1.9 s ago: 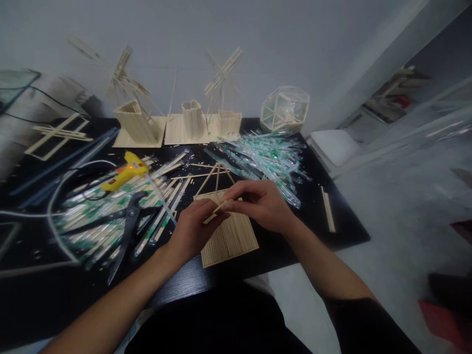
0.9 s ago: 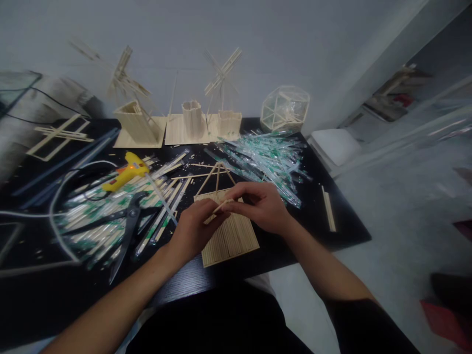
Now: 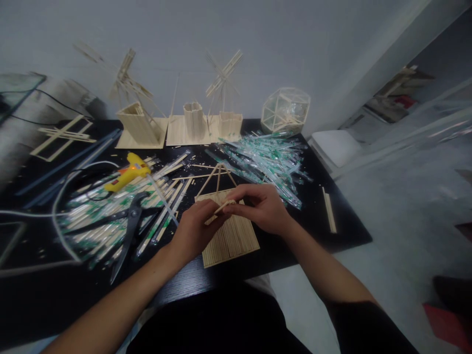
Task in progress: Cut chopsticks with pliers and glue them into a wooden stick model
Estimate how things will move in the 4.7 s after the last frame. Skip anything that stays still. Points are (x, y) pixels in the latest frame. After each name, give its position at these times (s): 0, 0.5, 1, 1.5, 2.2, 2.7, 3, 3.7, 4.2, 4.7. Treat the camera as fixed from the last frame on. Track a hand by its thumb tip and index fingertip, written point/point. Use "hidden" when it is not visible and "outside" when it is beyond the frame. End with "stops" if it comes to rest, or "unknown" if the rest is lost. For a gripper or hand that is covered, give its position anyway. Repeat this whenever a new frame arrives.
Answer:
left hand: (226, 213)/(224, 217) (227, 214)/(222, 218) (228, 214)/(222, 217) (226, 213)/(221, 213) (210, 206)/(218, 203) (215, 217)/(218, 208) (218, 220)/(218, 219) (223, 218)/(219, 222) (221, 219)/(218, 222) (213, 225)/(214, 191)
right hand: (223, 210)/(225, 206) (234, 212)/(232, 200) (262, 189)/(260, 185) (315, 158)/(311, 164) (261, 180)/(261, 182) (239, 177)/(243, 186) (240, 177)/(243, 192) (240, 175)/(246, 184) (243, 173)/(245, 188) (244, 172)/(243, 185)

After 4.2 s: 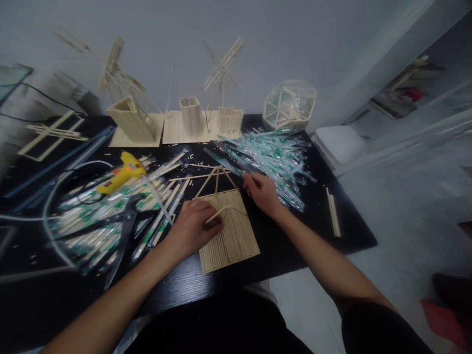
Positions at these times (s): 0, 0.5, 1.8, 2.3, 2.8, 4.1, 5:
bare wooden chopstick: (201, 176) (201, 176) (201, 176) (201, 176) (201, 176) (174, 169) (176, 172)
left hand: (220, 223)/(217, 225) (211, 232)/(212, 195) (133, 194)/(135, 194) (133, 194)/(134, 192) (144, 194)/(145, 192) (157, 178)/(160, 188) (159, 181)/(161, 189)
right hand: (243, 174)/(245, 190) (245, 173)/(243, 186) (244, 176)/(242, 177) (245, 181)/(237, 179) (243, 182)/(237, 180) (237, 190)/(234, 192) (239, 181)/(237, 187)

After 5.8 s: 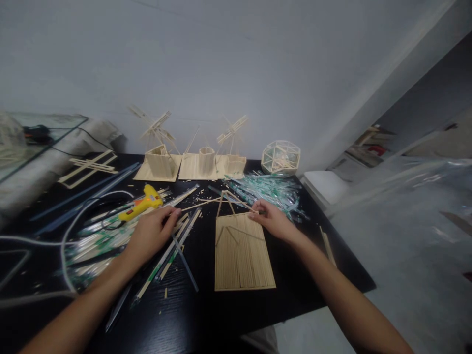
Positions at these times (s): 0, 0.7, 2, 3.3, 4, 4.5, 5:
wooden stick model with flat base and A-frames: (243, 248) (272, 187) (204, 152) stops
bare wooden chopstick: (193, 206) (192, 207) (193, 208) (200, 234) (209, 228) stops
left hand: (181, 212)/(178, 220) (180, 212)/(178, 221) (181, 214)/(181, 222) (184, 241)/(181, 250) (172, 231)/(176, 242) (184, 223)/(173, 246) (180, 222)/(188, 215)
right hand: (248, 215)/(252, 213) (286, 194)/(292, 193) (223, 163)/(229, 155) (213, 233)/(214, 237) (215, 228)/(220, 237) stops

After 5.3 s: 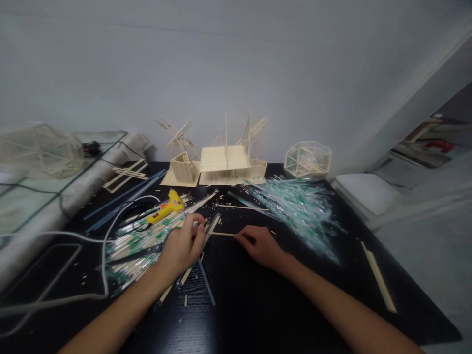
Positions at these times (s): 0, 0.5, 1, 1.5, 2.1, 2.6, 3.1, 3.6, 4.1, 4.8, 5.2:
black cutting pliers: (142, 253) (142, 253) (142, 253) (142, 253) (142, 253) (142, 253) (142, 253) (153, 260) (177, 247) (210, 229) (211, 228)
bare wooden chopstick: (231, 235) (231, 235) (231, 235) (231, 235) (242, 219) (248, 223) (249, 221) (251, 219) (259, 221) (248, 224) (246, 230)
left hand: (202, 228)/(203, 224) (197, 233)/(199, 227) (190, 228)/(200, 233) (191, 243)/(190, 253) (195, 242)/(200, 251) (195, 242)/(201, 250) (160, 279)/(150, 251) (136, 283)/(142, 254) unknown
right hand: (235, 236)/(239, 244) (235, 236)/(239, 244) (235, 236)/(239, 244) (236, 236)/(239, 244) (246, 222)/(244, 227) (244, 222)/(246, 229) (245, 220)/(245, 229) (246, 219)/(242, 227) (250, 224)/(241, 225) (249, 232)/(248, 233) (247, 230)/(242, 232)

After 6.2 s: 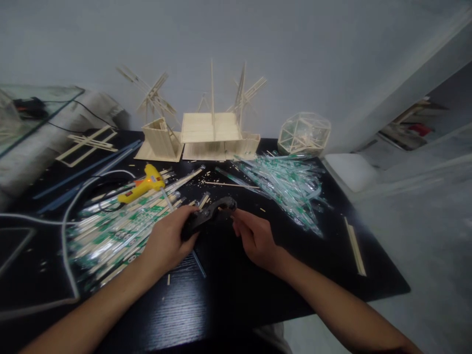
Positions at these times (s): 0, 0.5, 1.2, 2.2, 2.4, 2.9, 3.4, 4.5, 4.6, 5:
black cutting pliers: (204, 216) (204, 217) (204, 216) (204, 217) (205, 216) (204, 215) (202, 213) (199, 204) stops
bare wooden chopstick: (233, 216) (234, 214) (232, 215) (232, 216) (232, 215) (232, 220) (230, 218) (241, 227) (243, 231) (230, 212)
left hand: (196, 224)/(198, 212) (199, 224)/(199, 213) (202, 224)/(199, 211) (201, 224)/(189, 228) (204, 223)/(192, 226) (202, 224)/(193, 218) (200, 219)/(187, 223) (194, 210)/(181, 221) stops
right hand: (238, 221)/(223, 208) (239, 220)/(223, 208) (239, 219)/(223, 208) (238, 219)/(222, 206) (237, 217)/(223, 207) (231, 220)/(225, 218) (228, 219)/(223, 219) (231, 215)/(223, 218) (231, 213)/(224, 218) (229, 213)/(228, 217)

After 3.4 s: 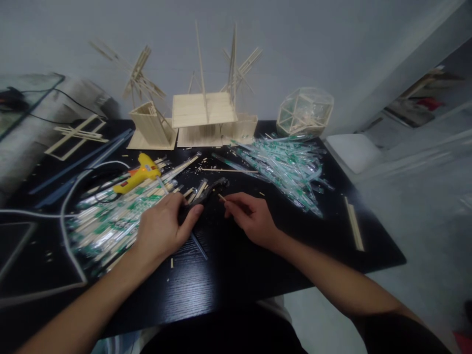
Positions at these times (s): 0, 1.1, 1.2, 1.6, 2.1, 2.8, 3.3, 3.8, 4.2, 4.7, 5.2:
black cutting pliers: (198, 199) (195, 190) (195, 191) (195, 187) (188, 185) (180, 179) (180, 179) (188, 184) (196, 190) (207, 205) (206, 204)
bare wooden chopstick: (226, 202) (237, 210) (240, 213) (227, 196) (244, 213) (244, 213) (244, 213) (244, 213) (244, 213) hidden hidden
bare wooden chopstick: (229, 170) (229, 170) (229, 170) (229, 170) (229, 170) (248, 163) (260, 156) (263, 229) (245, 220) (250, 222) (245, 213)
left hand: (197, 205)/(186, 210) (191, 197)/(179, 208) (191, 197)/(180, 207) (188, 196)/(180, 210) (185, 194)/(176, 211) (177, 191)/(168, 211) (177, 192)/(170, 210) (182, 194)/(175, 210) (191, 202)/(185, 205) (200, 214)/(196, 208) (202, 212)/(197, 210)
right hand: (226, 204)/(221, 204) (228, 199)/(221, 203) (229, 197)/(222, 203) (227, 198)/(226, 202) (248, 180)/(242, 175) (253, 171)/(248, 173) (243, 182)/(240, 183) (236, 190)/(232, 190) (229, 200)/(227, 192) (230, 204)/(230, 206) (231, 203)/(231, 206)

